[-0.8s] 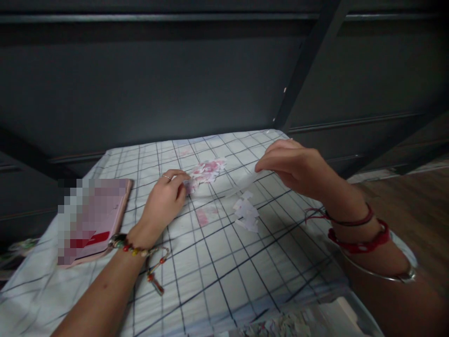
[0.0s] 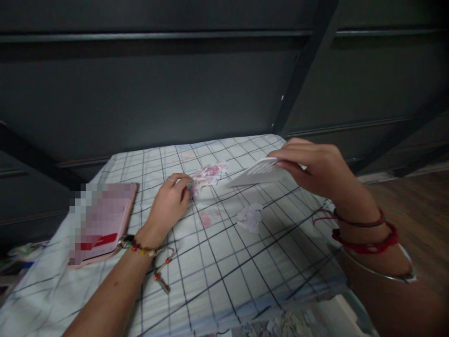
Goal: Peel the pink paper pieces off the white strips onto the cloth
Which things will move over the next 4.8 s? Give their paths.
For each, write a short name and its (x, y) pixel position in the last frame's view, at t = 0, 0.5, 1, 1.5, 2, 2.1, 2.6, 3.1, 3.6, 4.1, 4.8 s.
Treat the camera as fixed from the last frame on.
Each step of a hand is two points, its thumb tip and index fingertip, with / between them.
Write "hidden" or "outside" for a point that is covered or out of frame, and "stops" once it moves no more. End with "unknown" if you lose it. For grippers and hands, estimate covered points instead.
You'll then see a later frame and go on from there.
white flat plastic scraper: (253, 173) (234, 170) (245, 159) (224, 152) (243, 155) (251, 158) (252, 161) (255, 165) (259, 169) (253, 172) (246, 179)
left hand: (185, 188)/(195, 184) (174, 187)/(184, 180) (180, 188)/(188, 182) (184, 188)/(192, 181) (185, 188)/(193, 182) (185, 188)/(193, 182) (188, 188)/(197, 184) (193, 187)/(200, 184) stops
right hand: (276, 163)/(262, 168) (257, 163)/(242, 166) (270, 149)/(255, 150) (240, 143)/(230, 146) (263, 143)/(247, 144) (271, 146)/(251, 145) (273, 152)/(251, 154) (280, 157)/(258, 160) (285, 161)/(263, 164) (279, 165)/(257, 168) (266, 170)/(248, 175)

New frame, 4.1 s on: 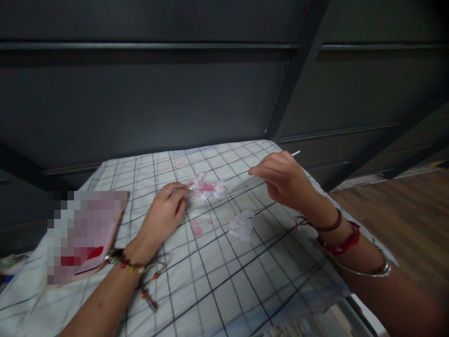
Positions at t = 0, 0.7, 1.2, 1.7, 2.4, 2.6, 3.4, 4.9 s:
white flat plastic scraper: (243, 183) (235, 191) (238, 181) (242, 186) (236, 185) (245, 187) (242, 176) (256, 188)
right hand: (269, 176)/(247, 178) (255, 181)/(237, 187) (265, 176)/(245, 179) (267, 176)/(247, 182) (263, 178)/(243, 184) (268, 176)/(247, 182) (265, 171)/(246, 171) (276, 175)/(260, 182)

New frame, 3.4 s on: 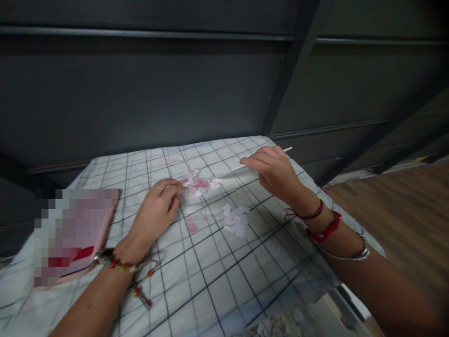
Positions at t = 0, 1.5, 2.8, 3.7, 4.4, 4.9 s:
white flat plastic scraper: (235, 171) (249, 183) (246, 190) (238, 184) (233, 183) (229, 192)
right hand: (258, 165)/(239, 166) (269, 170)/(253, 177) (264, 172)/(251, 181) (262, 173)/(243, 178) (257, 175)/(237, 181) (251, 179)/(233, 188)

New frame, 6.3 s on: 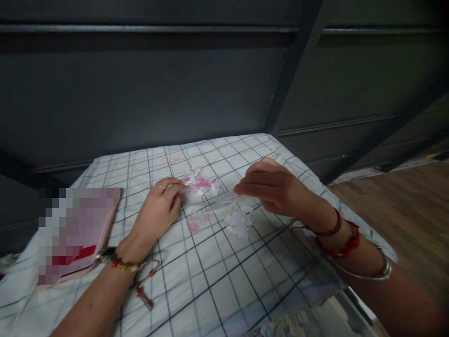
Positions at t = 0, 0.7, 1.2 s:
white flat plastic scraper: (224, 199) (239, 179) (235, 185)
right hand: (254, 182)/(236, 193) (267, 170)/(244, 175) (263, 173)/(241, 178)

